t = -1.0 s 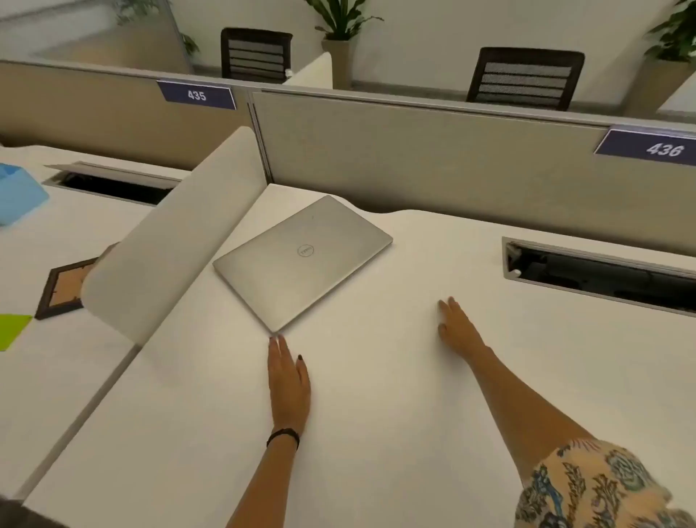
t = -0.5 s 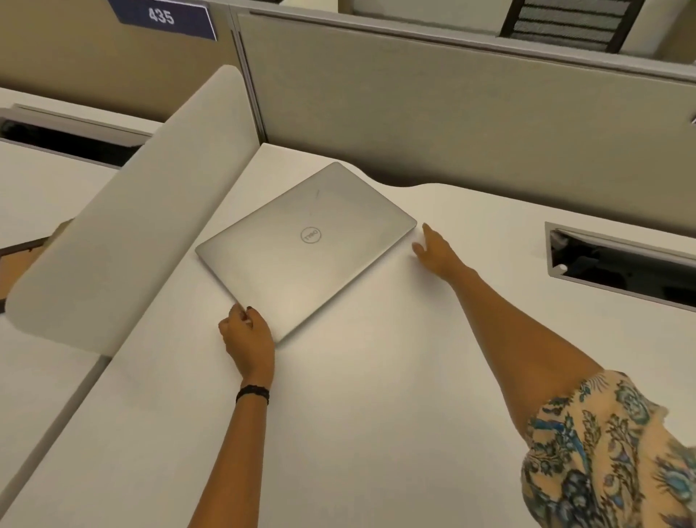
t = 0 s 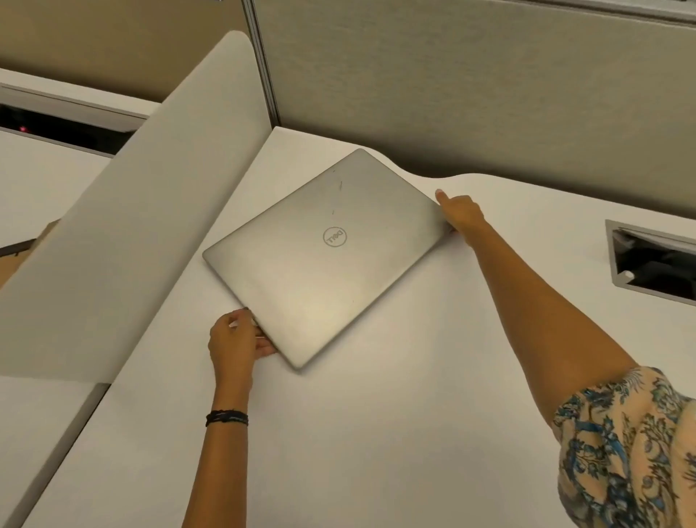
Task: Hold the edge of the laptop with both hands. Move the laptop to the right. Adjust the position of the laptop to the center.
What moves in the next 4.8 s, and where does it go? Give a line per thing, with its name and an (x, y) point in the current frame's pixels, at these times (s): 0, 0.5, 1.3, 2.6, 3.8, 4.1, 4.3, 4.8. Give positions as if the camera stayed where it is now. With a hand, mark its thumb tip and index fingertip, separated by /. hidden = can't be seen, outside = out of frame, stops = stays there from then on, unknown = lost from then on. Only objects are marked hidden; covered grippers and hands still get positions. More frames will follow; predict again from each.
silver Dell laptop: (332, 244) (333, 249) (462, 363) outside outside outside outside outside
left hand: (249, 309)/(251, 309) (253, 297)/(253, 305) (340, 384)/(336, 380) (519, 505)/(482, 523) (514, 511)/(470, 510) outside outside outside
right hand: (439, 190)/(449, 207) (436, 213)/(444, 238) (617, 375)/(622, 414) outside outside outside outside outside

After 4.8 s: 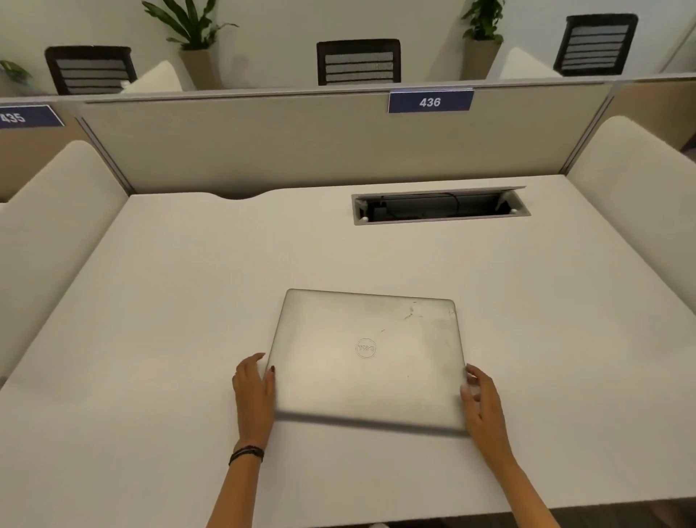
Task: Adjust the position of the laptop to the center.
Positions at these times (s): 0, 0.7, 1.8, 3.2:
silver Dell laptop: (367, 353) (366, 352) (367, 331) (366, 320)
left hand: (270, 370)/(263, 356) (266, 371)/(264, 352) (278, 356)/(275, 341) (274, 340)/(278, 331)
right hand: (462, 387)/(464, 368) (465, 379)/(460, 364) (464, 343)/(458, 330) (463, 331)/(457, 323)

